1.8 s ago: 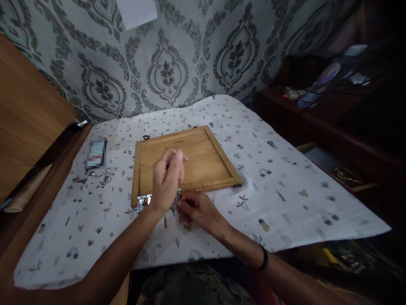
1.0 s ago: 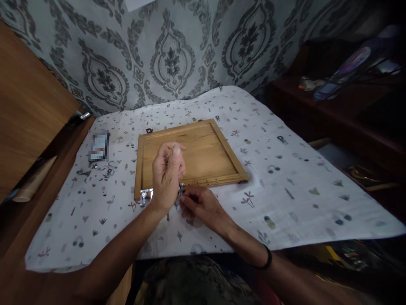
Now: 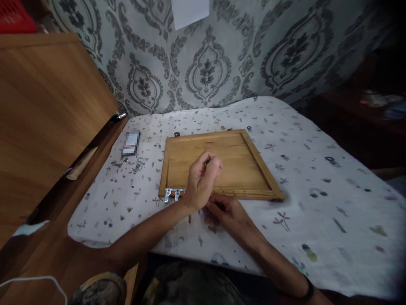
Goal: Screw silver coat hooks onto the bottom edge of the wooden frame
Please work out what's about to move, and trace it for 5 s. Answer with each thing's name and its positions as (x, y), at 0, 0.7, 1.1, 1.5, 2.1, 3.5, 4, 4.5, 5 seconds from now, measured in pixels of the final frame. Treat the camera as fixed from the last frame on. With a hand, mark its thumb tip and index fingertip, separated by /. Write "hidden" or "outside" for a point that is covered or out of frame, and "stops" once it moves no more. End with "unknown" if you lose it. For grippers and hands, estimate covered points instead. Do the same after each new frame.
small yellow-handled screwdriver: hidden (208, 167) hidden hidden hidden (219, 184) (219, 180) (222, 185) (221, 187)
left hand: (222, 155)/(218, 170) (222, 156)/(218, 173) (219, 154)/(216, 172) (225, 154)/(219, 173) (231, 153)/(212, 177) (231, 152)/(222, 170) (226, 151)/(222, 165) (238, 151)/(224, 168) (232, 149)/(221, 168)

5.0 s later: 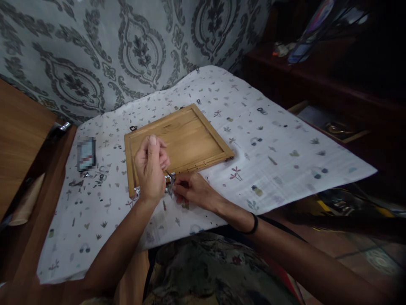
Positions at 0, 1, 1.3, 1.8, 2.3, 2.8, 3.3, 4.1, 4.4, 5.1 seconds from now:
small yellow-handled screwdriver: (164, 170) (164, 172) (162, 173) (161, 169) (165, 172) (164, 173) (158, 168) (164, 170) (158, 162) (158, 163)
left hand: (156, 130)/(164, 151) (161, 131)/(164, 151) (157, 134)/(162, 152) (157, 132)/(164, 152) (158, 128)/(164, 150) (147, 131)/(160, 151) (131, 125)/(150, 149) (154, 128)/(161, 148) (163, 132)/(166, 140) (154, 128)/(164, 145)

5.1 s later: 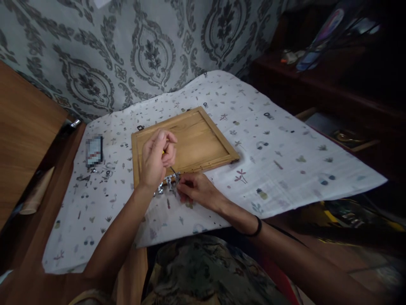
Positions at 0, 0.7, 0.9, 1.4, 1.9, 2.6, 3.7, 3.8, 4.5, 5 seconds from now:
small yellow-handled screwdriver: (167, 159) (165, 160) (170, 168) (164, 158) (168, 156) (171, 164) (167, 172) (165, 175) (162, 178) (162, 177)
left hand: (167, 126)/(174, 143) (159, 124)/(169, 140) (157, 126)/(167, 138) (154, 126)/(165, 138) (164, 118)/(175, 139) (171, 115)/(175, 138) (164, 128)/(177, 145) (162, 127)/(176, 145) (159, 123)/(171, 139) (159, 125)/(174, 143)

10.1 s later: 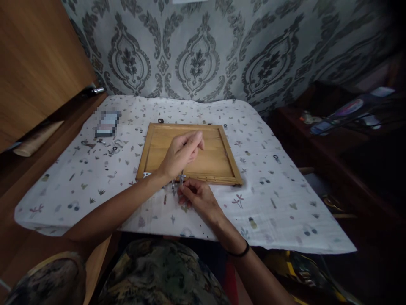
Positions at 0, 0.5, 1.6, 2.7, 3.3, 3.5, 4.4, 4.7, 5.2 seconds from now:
left hand: (208, 128)/(201, 149) (215, 132)/(206, 154) (209, 128)/(203, 147) (201, 127)/(200, 145) (211, 133)/(205, 148) (215, 130)/(208, 149) (208, 127)/(203, 146) (210, 130)/(203, 149) (212, 131)/(206, 150)

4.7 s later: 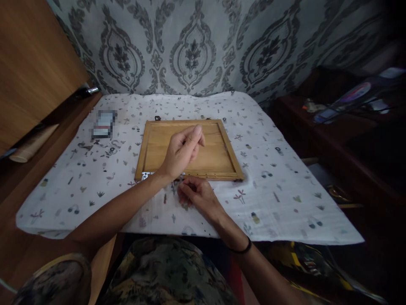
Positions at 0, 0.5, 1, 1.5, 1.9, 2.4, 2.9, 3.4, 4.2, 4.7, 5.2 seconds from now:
left hand: (205, 125)/(201, 146) (208, 127)/(203, 146) (209, 128)/(201, 146) (211, 129)/(200, 152) (210, 126)/(202, 148) (207, 125)/(201, 144) (215, 130)/(207, 150) (207, 122)/(200, 148) (210, 125)/(203, 149) (210, 128)/(202, 151) (202, 130)/(197, 150)

